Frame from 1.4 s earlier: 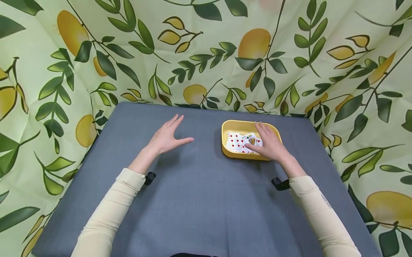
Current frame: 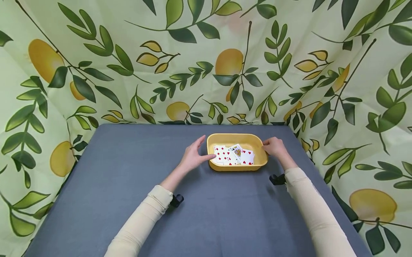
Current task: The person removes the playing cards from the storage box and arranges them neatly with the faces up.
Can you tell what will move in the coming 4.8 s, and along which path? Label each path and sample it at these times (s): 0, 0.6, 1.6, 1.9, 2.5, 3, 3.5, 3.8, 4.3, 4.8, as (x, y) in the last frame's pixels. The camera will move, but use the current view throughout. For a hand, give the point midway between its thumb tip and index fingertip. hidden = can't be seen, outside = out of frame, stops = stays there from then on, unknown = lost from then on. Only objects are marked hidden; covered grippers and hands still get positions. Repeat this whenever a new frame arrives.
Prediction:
eight of diamonds playing card: (220, 156) (220, 156) (226, 155) (226, 154) (213, 143) (193, 154) (199, 157) stops
left hand: (212, 146) (229, 149) (226, 159) (227, 159) (216, 144) (197, 154) (202, 158) stops

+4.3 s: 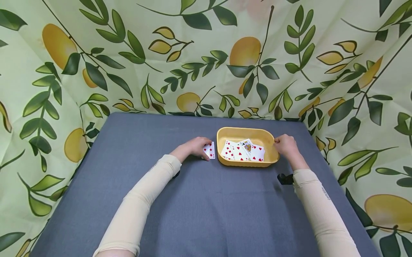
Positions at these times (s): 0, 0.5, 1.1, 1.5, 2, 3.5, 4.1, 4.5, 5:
four of hearts playing card: (257, 153) (257, 153) (257, 153) (257, 153) (257, 153) (258, 153) (258, 153) (256, 149) (236, 137)
left hand: (213, 151) (212, 150) (208, 137) (214, 131) (231, 134) (261, 152) (261, 152) (259, 148) (237, 137)

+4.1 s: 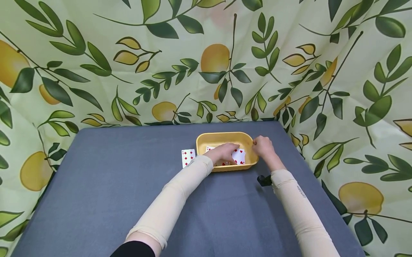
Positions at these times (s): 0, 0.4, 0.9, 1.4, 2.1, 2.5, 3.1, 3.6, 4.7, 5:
four of hearts playing card: (239, 156) (236, 152) (215, 144) (188, 145) (172, 159) stops
left hand: (241, 155) (238, 152) (216, 143) (190, 143) (173, 158) (173, 159) (173, 159) (174, 158) (184, 138) (196, 135)

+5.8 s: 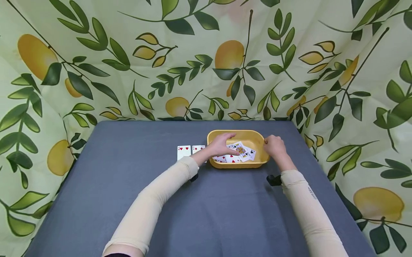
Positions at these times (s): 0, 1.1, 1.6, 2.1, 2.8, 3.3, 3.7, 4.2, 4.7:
spade face card: (241, 151) (242, 149) (226, 142) (188, 142) (167, 154) stops
left hand: (240, 144) (243, 151) (228, 143) (188, 143) (168, 154) (168, 155) (169, 151) (172, 142) (188, 134)

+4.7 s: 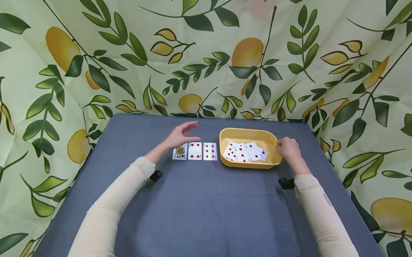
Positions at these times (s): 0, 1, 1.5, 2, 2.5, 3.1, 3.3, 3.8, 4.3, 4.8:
two of spades playing card: (254, 151) (254, 151) (254, 151) (254, 151) (255, 151) (250, 146) (242, 141) (221, 138) (192, 140) (170, 144)
left hand: (200, 131) (244, 137) (255, 146) (256, 153) (257, 155) (252, 146) (243, 140) (222, 138) (191, 140) (168, 146)

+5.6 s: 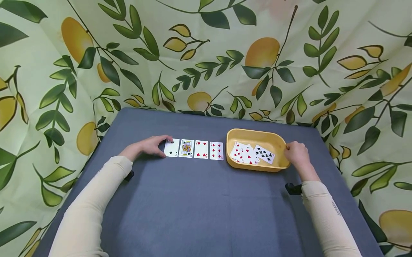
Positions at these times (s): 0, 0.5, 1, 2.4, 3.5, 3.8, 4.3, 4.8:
left hand: (170, 150) (170, 149) (170, 147) (197, 130) (238, 142) (247, 145) (255, 151) (255, 155)

